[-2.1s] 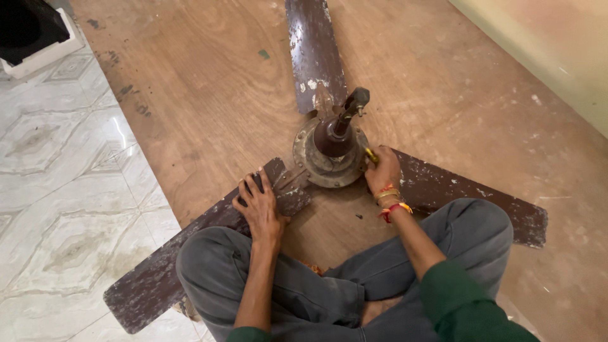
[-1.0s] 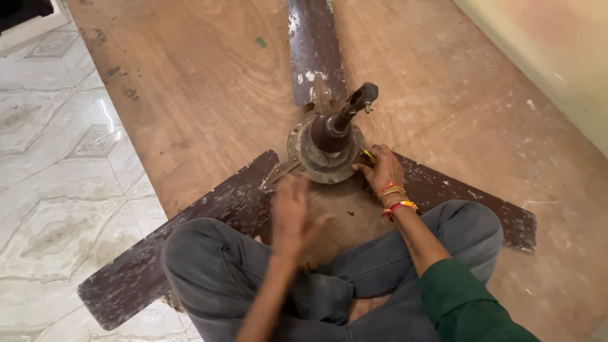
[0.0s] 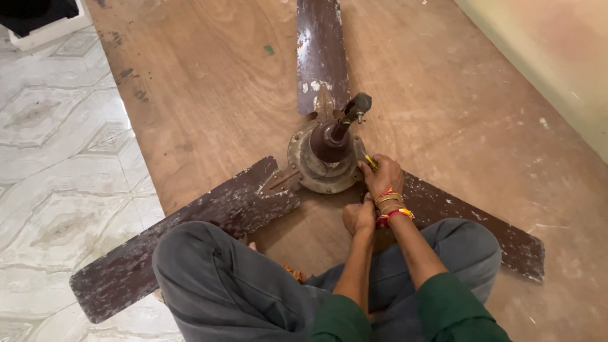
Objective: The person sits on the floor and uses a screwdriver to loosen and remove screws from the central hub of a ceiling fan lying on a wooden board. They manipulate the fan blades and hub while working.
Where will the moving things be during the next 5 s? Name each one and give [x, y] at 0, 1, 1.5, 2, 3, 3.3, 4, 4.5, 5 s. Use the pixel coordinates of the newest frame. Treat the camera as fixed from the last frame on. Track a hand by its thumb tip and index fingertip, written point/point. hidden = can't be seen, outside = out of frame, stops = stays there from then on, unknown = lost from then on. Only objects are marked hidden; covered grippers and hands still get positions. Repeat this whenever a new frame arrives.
ceiling fan motor with downrod and blades: [327, 157] [327, 157] [327, 157] [327, 157] [327, 157] [327, 157] [327, 157] [327, 157] [355, 166]
chipped brown fan blade: [458, 217] [461, 218] [459, 215] [458, 214] [475, 213] stops
yellow screwdriver: [371, 162] [373, 159] [364, 163] [380, 158] [391, 202] [365, 218] [362, 215] [379, 200] [369, 189]
small dark screw: hidden hidden hidden hidden hidden [335, 248] [323, 240] [362, 228] [362, 228]
left hand: [370, 194]/[368, 209] [369, 194]/[371, 211] [371, 193]/[365, 209] [369, 191]/[375, 210] [382, 225]/[384, 231] [337, 245]/[340, 240] [332, 236]/[327, 227] [314, 112]/[271, 80] [343, 97]/[337, 80]
right hand: [361, 163]/[371, 163] [360, 163]/[371, 161] [362, 171]/[364, 164] [371, 157]/[373, 151] [378, 204]/[377, 199] [356, 224]/[356, 216] [354, 218]/[358, 209] [368, 192]/[371, 202] [359, 178]/[360, 192]

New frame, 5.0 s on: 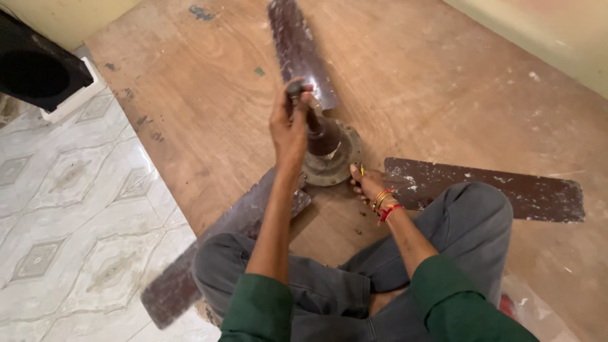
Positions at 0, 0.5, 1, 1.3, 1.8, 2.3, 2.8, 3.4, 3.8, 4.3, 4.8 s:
ceiling fan motor with downrod and blades: [329, 149] [335, 150] [335, 159] [332, 160] [329, 160] [338, 162] [336, 159] [327, 159] [323, 161] [315, 162] [312, 164]
yellow screwdriver: [362, 173] [359, 185] [363, 192] [362, 191] [364, 190] [368, 195] [362, 194] [358, 191] [388, 172] [380, 191] hidden
small dark screw: [363, 214] [363, 214] [363, 214] [363, 214] [363, 214] [363, 214] [363, 214] [363, 214] [363, 214] [363, 214] [354, 203]
left hand: [304, 94]/[298, 82] [316, 107]/[313, 96] [316, 106]/[315, 105] [320, 99]/[319, 104] [308, 110]/[305, 109] [325, 119]/[322, 112] [327, 124]/[323, 113] [311, 110]/[299, 96] [315, 115]/[306, 105] [312, 114]/[307, 104] [311, 117]/[306, 104]
right hand: [351, 165]/[355, 178] [347, 178]/[350, 187] [352, 183]/[356, 193] [352, 182]/[355, 193] [353, 185]/[357, 195] [356, 187]/[358, 197] [351, 184]/[354, 195] [349, 183]/[352, 193] [378, 171]/[382, 180] [381, 201]/[381, 192] [361, 208]/[354, 199]

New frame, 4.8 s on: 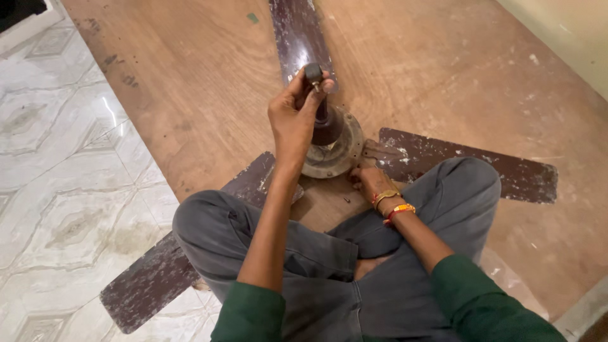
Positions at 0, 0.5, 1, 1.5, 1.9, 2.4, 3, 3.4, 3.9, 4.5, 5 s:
small dark screw: [353, 181] [358, 181] [354, 184] [357, 154] [358, 157] [357, 152] [355, 156] [353, 154] [355, 157] stops
left hand: [324, 84]/[319, 67] [323, 82]/[319, 70] [325, 83]/[318, 67] [324, 88]/[317, 70] [336, 103]/[328, 75] stops
right hand: [356, 186]/[350, 176] [363, 176]/[362, 172] [352, 185]/[356, 178] [359, 156]/[359, 149] [357, 160]/[359, 153] [365, 163]/[354, 152] [356, 158]/[359, 155] [349, 155]/[361, 156] [356, 157]/[358, 150] [350, 159]/[364, 154] [350, 162]/[363, 145]

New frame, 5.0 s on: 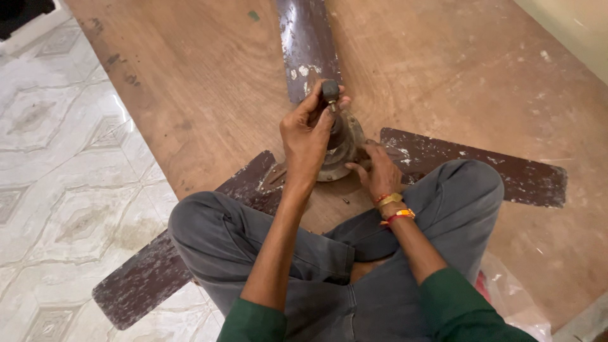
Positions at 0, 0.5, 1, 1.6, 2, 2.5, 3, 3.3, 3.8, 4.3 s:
small dark screw: [346, 200] [346, 200] [345, 200] [360, 163] [360, 151] stops
right hand: [349, 165]/[363, 148] [356, 160]/[357, 156] [349, 203]/[343, 195] [364, 168]/[363, 161] [363, 150]/[362, 144] [359, 148]/[362, 144] [364, 148]/[362, 142] [362, 148]/[362, 143] stops

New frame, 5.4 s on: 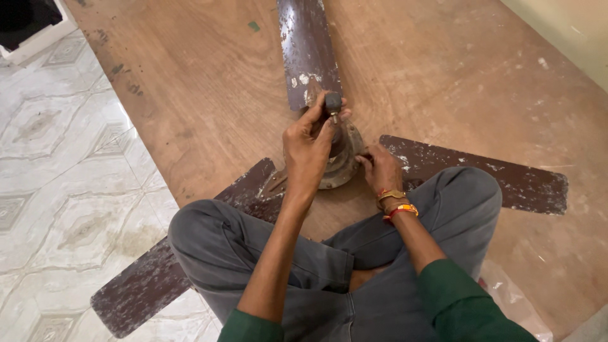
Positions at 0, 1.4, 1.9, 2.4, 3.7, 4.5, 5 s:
yellow screwdriver: hidden [376, 176] [380, 157] [376, 146] [366, 151] stops
right hand: [357, 156]/[364, 153] [377, 186]/[380, 174] [381, 160]/[385, 144] [383, 146]/[385, 129] [380, 153]/[369, 135] [364, 152]/[367, 131] [361, 152]/[364, 130]

